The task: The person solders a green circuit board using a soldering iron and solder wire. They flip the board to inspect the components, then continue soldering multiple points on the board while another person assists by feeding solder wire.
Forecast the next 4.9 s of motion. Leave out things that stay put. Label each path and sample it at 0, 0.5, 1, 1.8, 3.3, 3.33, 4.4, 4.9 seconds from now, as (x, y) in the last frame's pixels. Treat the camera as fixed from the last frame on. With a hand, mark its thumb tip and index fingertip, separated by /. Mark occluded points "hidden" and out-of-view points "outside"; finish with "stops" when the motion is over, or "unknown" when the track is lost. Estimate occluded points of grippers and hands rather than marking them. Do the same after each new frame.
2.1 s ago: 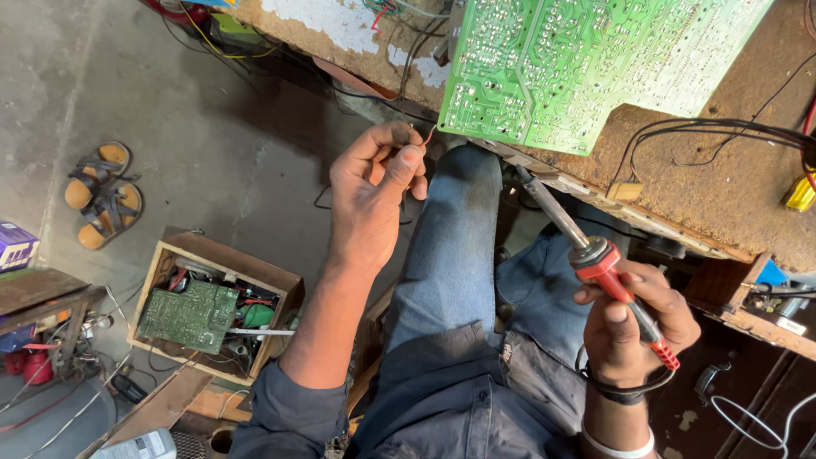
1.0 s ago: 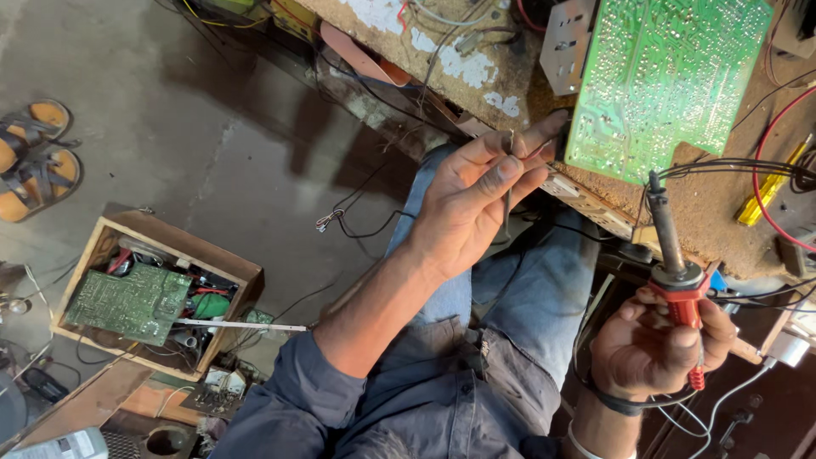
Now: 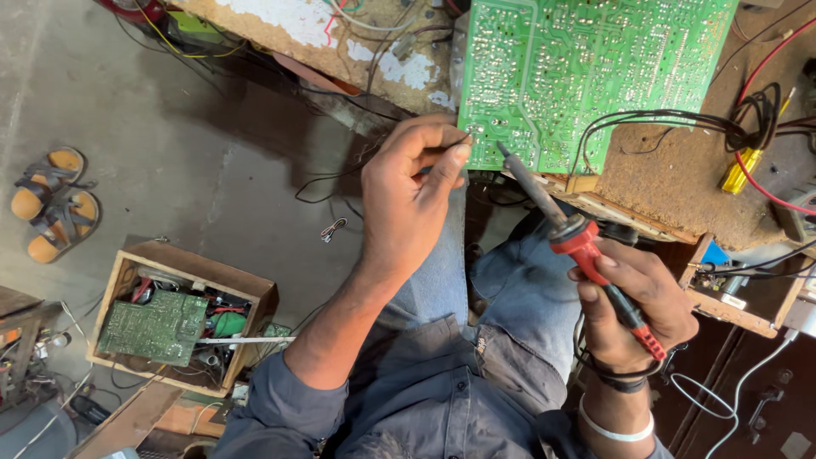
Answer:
red-handled soldering iron: (578, 242) (562, 221) (560, 224) (557, 230) (565, 225) (567, 225) (578, 201) (585, 215)
right hand: (585, 283)/(600, 263) (563, 257)/(583, 236) (565, 263)/(581, 243) (564, 270)/(572, 252) (579, 271)/(579, 252) (583, 269)/(583, 253) (596, 249)/(600, 223) (597, 255)/(609, 240)

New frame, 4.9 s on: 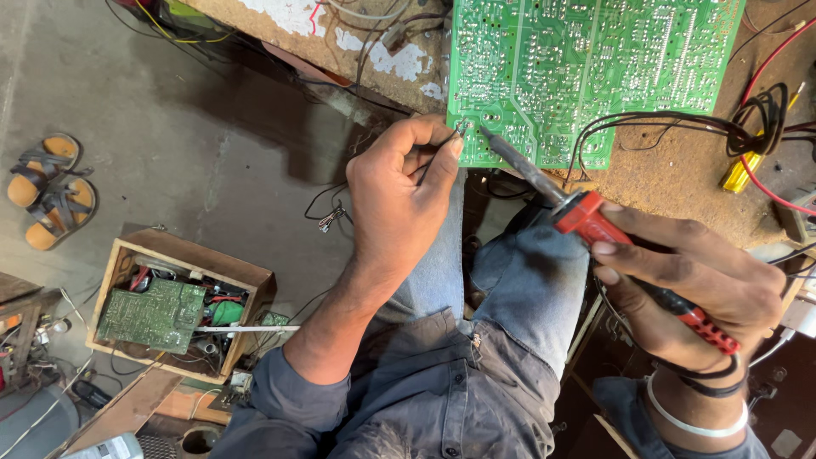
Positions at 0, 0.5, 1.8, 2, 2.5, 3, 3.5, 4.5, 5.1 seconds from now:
red-handled soldering iron: (585, 217) (580, 207) (608, 234) (599, 233) (618, 232) (580, 216) (564, 210) (580, 190) (587, 194)
thin black wire with stripped ends: (447, 138) (448, 138) (447, 136) (445, 136) (446, 140) (443, 147) (440, 152) (449, 157) (451, 164)
left hand: (457, 143)/(451, 129) (458, 143)/(450, 127) (459, 140)/(448, 129) (456, 140)/(449, 126) (439, 136)/(434, 120) (443, 141)/(436, 133) (446, 151)/(428, 145) (445, 146)/(438, 148) (452, 158)/(442, 153)
right hand: (596, 258)/(609, 244) (597, 246)/(605, 225) (614, 279)/(635, 270) (601, 281)/(623, 273) (615, 281)/(636, 303) (600, 263)/(611, 255) (609, 269)/(590, 239) (633, 238)/(627, 218) (639, 238)/(634, 213)

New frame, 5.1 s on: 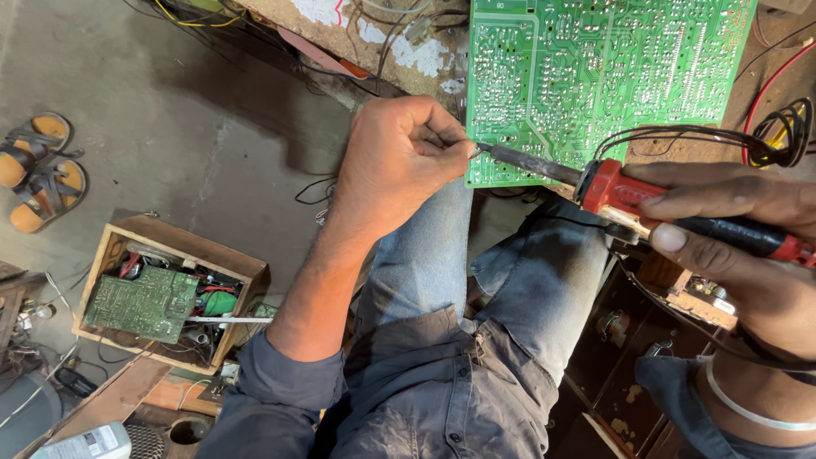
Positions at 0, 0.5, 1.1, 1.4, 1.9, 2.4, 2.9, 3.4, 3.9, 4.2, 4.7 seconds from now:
red-handled soldering iron: (606, 187) (698, 283) (607, 208) (598, 201) (604, 187) (598, 191) (612, 182) (608, 190) (606, 197) (606, 197) (582, 216)
thin black wire with stripped ends: (471, 154) (472, 155) (463, 155) (463, 157) (467, 164) (465, 166) (470, 167) stops
left hand: (472, 148)/(463, 143) (468, 151)/(457, 147) (462, 151)/(450, 149) (458, 155)/(448, 152) (460, 164)/(449, 158) (463, 157)/(450, 159) (470, 164)/(455, 161) (467, 165)/(453, 163) stops
right hand: (657, 232)/(653, 207) (729, 339)/(746, 325) (643, 248)/(653, 203) (640, 243)/(642, 203) (669, 217)/(654, 174) (647, 225)/(641, 184) (673, 204)/(662, 172) (676, 225)/(662, 185) (655, 226)/(648, 194) (654, 233)/(650, 188) (622, 251)/(618, 224)

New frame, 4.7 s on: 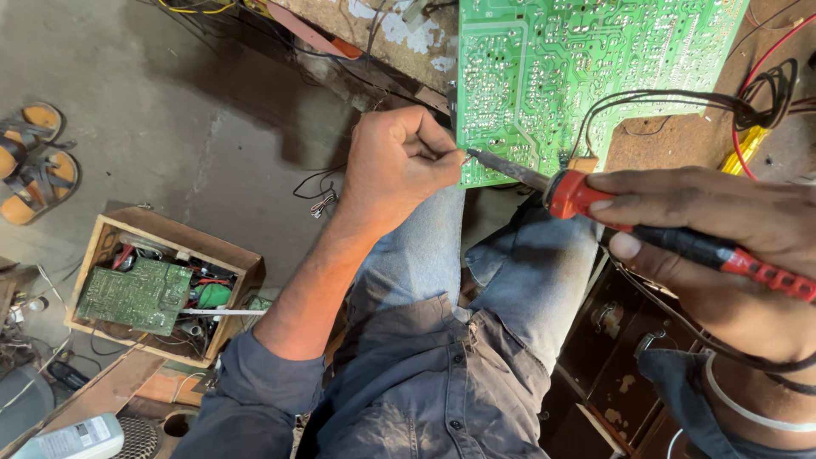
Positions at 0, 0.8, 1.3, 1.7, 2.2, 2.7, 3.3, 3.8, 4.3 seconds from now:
red-handled soldering iron: (576, 196) (698, 255) outside outside outside outside (807, 357) (619, 189) (617, 186)
thin black wire with stripped ends: (463, 158) (474, 158) (532, 152) (458, 168) (461, 164) (463, 164) (480, 175) (486, 162) (483, 165)
left hand: (464, 157)/(448, 153) (468, 159)/(451, 154) (482, 139)/(476, 129) (431, 135)/(421, 138) (431, 136)/(423, 137) (430, 142)/(425, 139) (467, 154)/(463, 155) (474, 153)/(472, 153) (475, 158)/(472, 159)
right hand: (617, 229)/(612, 203) (723, 329)/(740, 317) outside outside outside outside (789, 329)/(796, 316) (663, 211)/(669, 185) (665, 207)/(659, 187)

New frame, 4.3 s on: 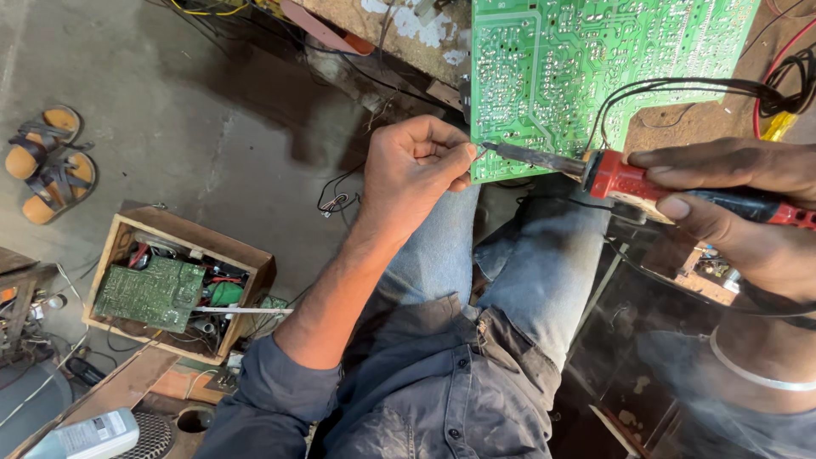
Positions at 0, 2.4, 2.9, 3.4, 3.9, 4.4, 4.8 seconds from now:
large green circuit board: (594, 64) (594, 64) (594, 64) (594, 64) (621, 72) (580, 71) (606, 104)
thin black wire with stripped ends: (474, 156) (545, 202) (406, 330) stops
left hand: (471, 149)/(468, 150) (460, 155)/(464, 153) (450, 92)/(448, 60) (450, 15)/outside (456, 26)/outside outside (437, 5)/outside

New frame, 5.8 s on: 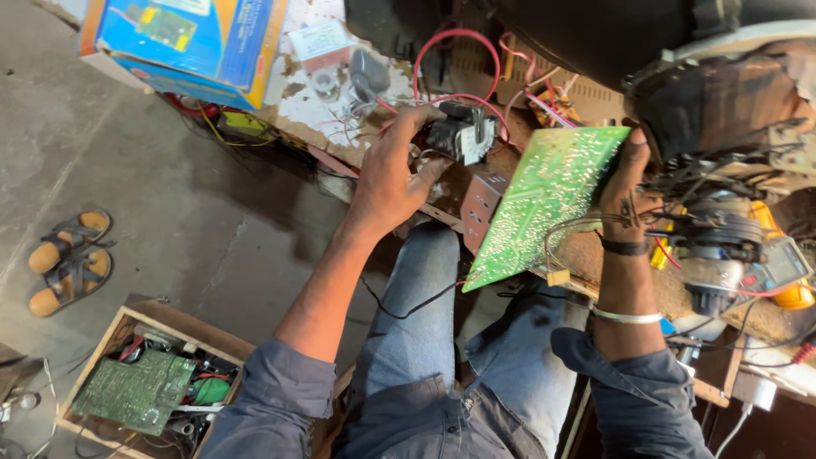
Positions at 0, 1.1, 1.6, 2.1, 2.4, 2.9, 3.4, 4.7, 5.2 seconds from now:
large green circuit board: (546, 201) (538, 194) (534, 196) (538, 226) (542, 248) (526, 217) (557, 258) (547, 246) (536, 222)
black flyback transformer with red lead and suction cap: (459, 134) (529, 126) (531, 127) (550, 159) (529, 200) (484, 187) (505, 222) (509, 235) (501, 211)
left hand: (444, 164)/(436, 113) (493, 159)/(504, 107) (501, 165)/(510, 113) (504, 186)/(523, 139) (493, 224)/(512, 176) (505, 247)/(498, 149) (508, 307)/(546, 203) (531, 242)/(558, 218) (496, 258)/(542, 227)
right hand: (640, 135)/(631, 125) (630, 124)/(633, 110) (628, 127)/(625, 116) (629, 169)/(611, 157) (652, 192)/(627, 177) (605, 155)/(595, 150) (618, 208)/(620, 201) (541, 200)/(518, 182) (553, 395)/(544, 381)

